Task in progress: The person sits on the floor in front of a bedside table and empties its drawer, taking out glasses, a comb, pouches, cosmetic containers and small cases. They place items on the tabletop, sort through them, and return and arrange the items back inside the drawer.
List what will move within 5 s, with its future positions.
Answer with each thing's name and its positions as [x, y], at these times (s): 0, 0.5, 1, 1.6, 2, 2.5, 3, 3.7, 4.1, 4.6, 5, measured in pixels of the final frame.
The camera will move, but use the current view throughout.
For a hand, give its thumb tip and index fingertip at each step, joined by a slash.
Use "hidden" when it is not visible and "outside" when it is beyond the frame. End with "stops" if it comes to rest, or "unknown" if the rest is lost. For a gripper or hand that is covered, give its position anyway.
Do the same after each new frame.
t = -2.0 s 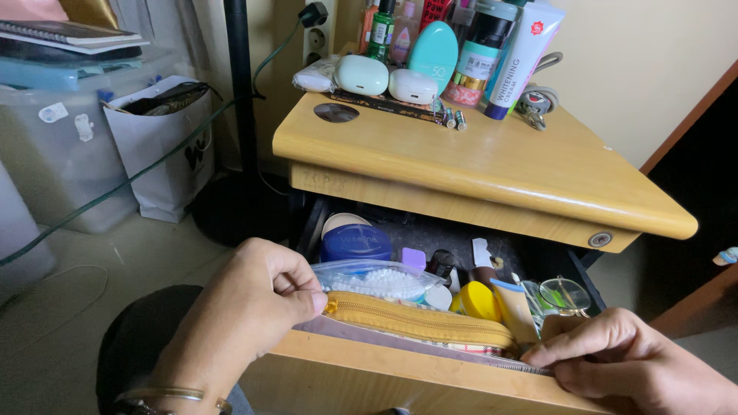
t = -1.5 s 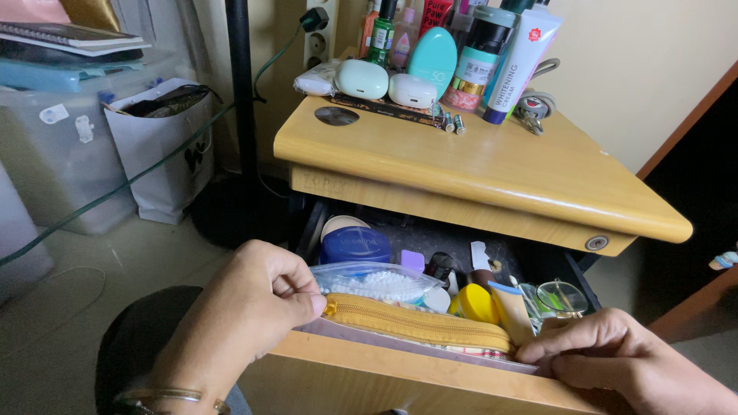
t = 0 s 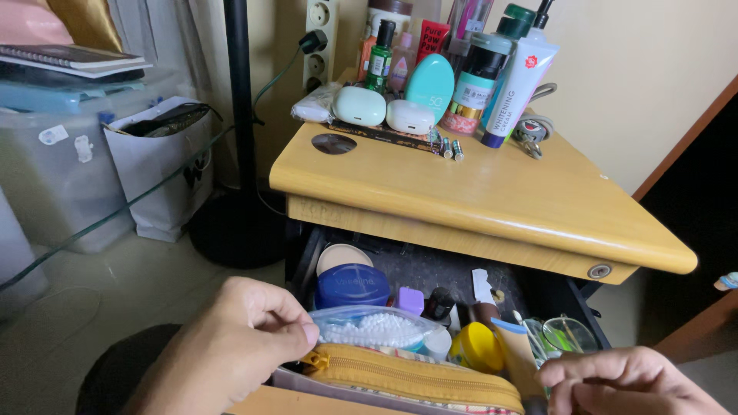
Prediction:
white earbud case: [411, 116] [411, 116] [411, 116] [417, 114] [417, 121] [421, 128] [431, 157] [440, 275] [433, 320] [432, 350] [427, 333]
left hand: [320, 332]/[315, 337] [349, 171]/[335, 159] [430, 127]/[411, 105] [408, 128]/[409, 122] [410, 142]/[401, 135] [413, 133]/[390, 125] [428, 144]/[393, 144] [435, 280]/[406, 253] [429, 329]/[404, 300] [427, 360]/[392, 305] [424, 349]/[398, 298]
right hand: [583, 391]/[555, 382] [557, 189]/[518, 174] [480, 118]/[455, 114] [460, 124]/[437, 120] [460, 131]/[437, 123] [474, 139]/[448, 122] [501, 196]/[458, 156] [483, 285]/[440, 287] [469, 314]/[444, 333] [472, 351]/[450, 371] [463, 348]/[423, 344]

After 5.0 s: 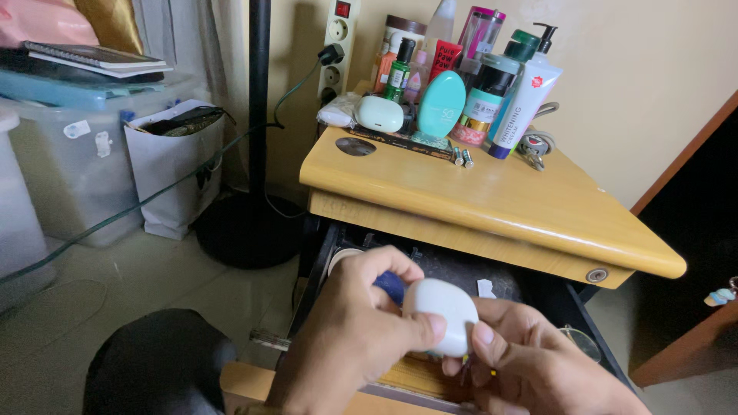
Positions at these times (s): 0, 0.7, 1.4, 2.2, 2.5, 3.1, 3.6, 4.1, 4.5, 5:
white earbud case: [441, 316] [410, 241] [383, 245] [369, 257] [365, 258] [363, 258] [369, 260] [372, 264] [370, 264] [361, 263]
left hand: [439, 327]/[415, 284] [400, 255]/[385, 226] [381, 252]/[357, 238] [342, 250]/[333, 249] [334, 249]/[325, 249] [343, 248]/[339, 239] [355, 244]/[334, 238] [358, 244]/[325, 236] [350, 250]/[325, 240] [342, 218]/[341, 225]
right hand: [474, 327]/[436, 326] [440, 246]/[417, 241] [417, 259]/[387, 251] [409, 266]/[391, 263] [405, 268]/[387, 269] [406, 265]/[387, 266] [410, 267]/[389, 265] [415, 270]/[393, 267] [412, 268]/[389, 266] [452, 255]/[417, 248]

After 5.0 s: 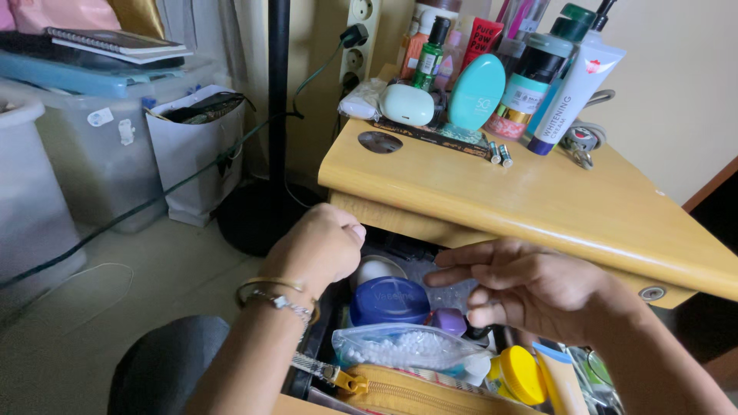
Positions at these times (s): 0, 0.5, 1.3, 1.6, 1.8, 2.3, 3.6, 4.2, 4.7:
mint green earbud case: [406, 105] [406, 105] [410, 106] [416, 119] [422, 133] [430, 197] [402, 252] [388, 257] [385, 257]
left hand: [360, 222]/[359, 229] [371, 114]/[367, 113] [384, 115]/[388, 120] [384, 129]/[387, 136] [384, 150]/[388, 161] [393, 217]/[406, 190] [370, 259]/[384, 258] [366, 269]/[369, 261] [358, 265]/[364, 266]
right hand: [483, 271]/[443, 258] [519, 139]/[486, 133] [457, 133]/[432, 119] [478, 147]/[448, 127] [488, 174]/[457, 140] [501, 295]/[454, 239] [465, 298]/[430, 271] [443, 291]/[418, 270] [451, 269]/[425, 257]

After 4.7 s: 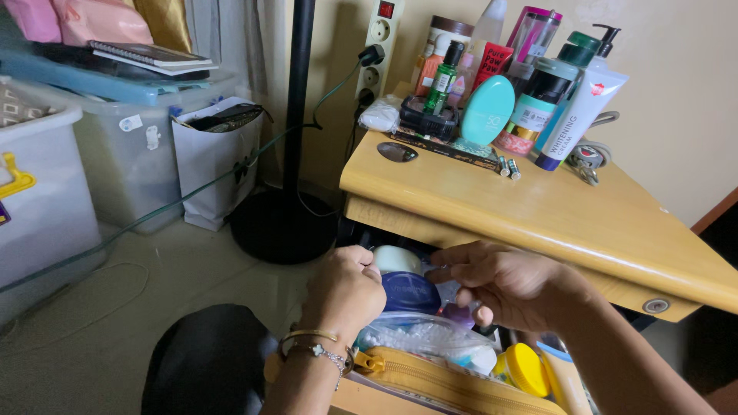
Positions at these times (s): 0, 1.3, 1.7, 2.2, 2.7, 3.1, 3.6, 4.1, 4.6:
left hand: [370, 268]/[375, 270] [362, 267]/[368, 256] [364, 267]/[362, 257] [380, 289]/[351, 264] [395, 229]/[369, 215] [490, 176]/[475, 149] [510, 194]/[500, 153] [507, 191]/[498, 162] [508, 188]/[502, 159]
right hand: [460, 276]/[434, 265] [443, 284]/[417, 262] [465, 280]/[433, 261] [464, 317]/[434, 292] [539, 267]/[501, 257] [627, 202]/[577, 204] [585, 192]/[558, 178] [600, 196]/[574, 176] [602, 197]/[579, 178]

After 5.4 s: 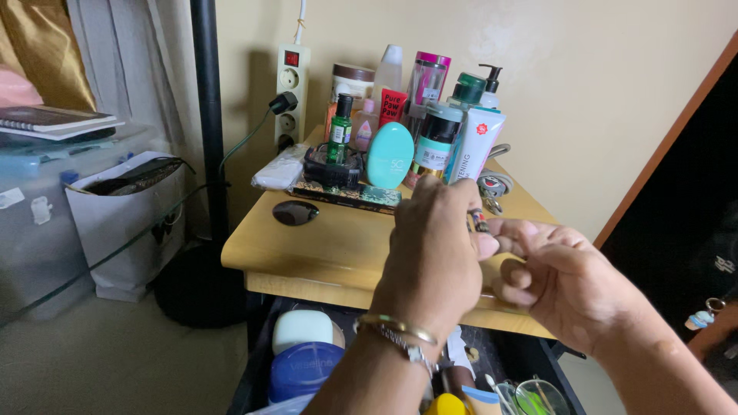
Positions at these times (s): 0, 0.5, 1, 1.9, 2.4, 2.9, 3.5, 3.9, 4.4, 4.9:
small batteries: [479, 221] [478, 383] [505, 391] [458, 394] outside hidden hidden hidden hidden hidden
left hand: [484, 243]/[474, 210] outside/[500, 346] [419, 408]/[409, 371] outside/[392, 406] outside/[390, 407] outside/[390, 408] outside/[391, 413] stops
right hand: [524, 234]/[484, 232] [487, 356]/[472, 368] [526, 374]/[504, 372] [475, 388]/[460, 379] outside [451, 403]/[436, 397] [463, 413]/[443, 376] [454, 409]/[437, 388] [445, 411]/[434, 392] outside/[435, 400]

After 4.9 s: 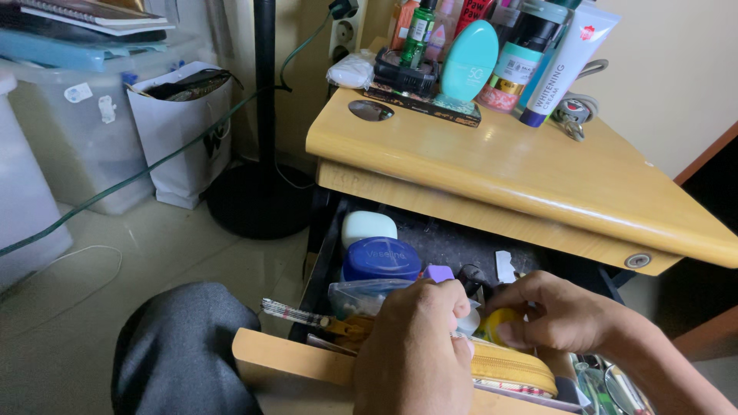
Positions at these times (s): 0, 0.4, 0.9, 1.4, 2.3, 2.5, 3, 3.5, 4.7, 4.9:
flat dark patterned makeup palette: [422, 104] [422, 104] [422, 104] [422, 104] [429, 105] [429, 108] [429, 105] [437, 113] [433, 115] [435, 120]
plaid pouch with yellow zipper: [480, 364] [480, 366] [463, 347] hidden hidden hidden hidden hidden hidden hidden
left hand: [462, 340]/[460, 315] [464, 339]/[459, 311] [468, 270]/[447, 246] [393, 135]/[385, 124] [406, 115]/[387, 107] [408, 112]/[392, 105] [409, 111]/[395, 102] [405, 113]/[377, 98] [404, 88]/[373, 94] [397, 85]/[378, 110]
right hand: [494, 334]/[483, 316] [494, 322]/[482, 305] [557, 256]/[527, 252] [591, 146]/[548, 152] [490, 142]/[474, 121] [484, 147]/[474, 126] [481, 150]/[476, 126] [491, 175]/[488, 136] [498, 156]/[474, 136] [506, 154]/[478, 140]

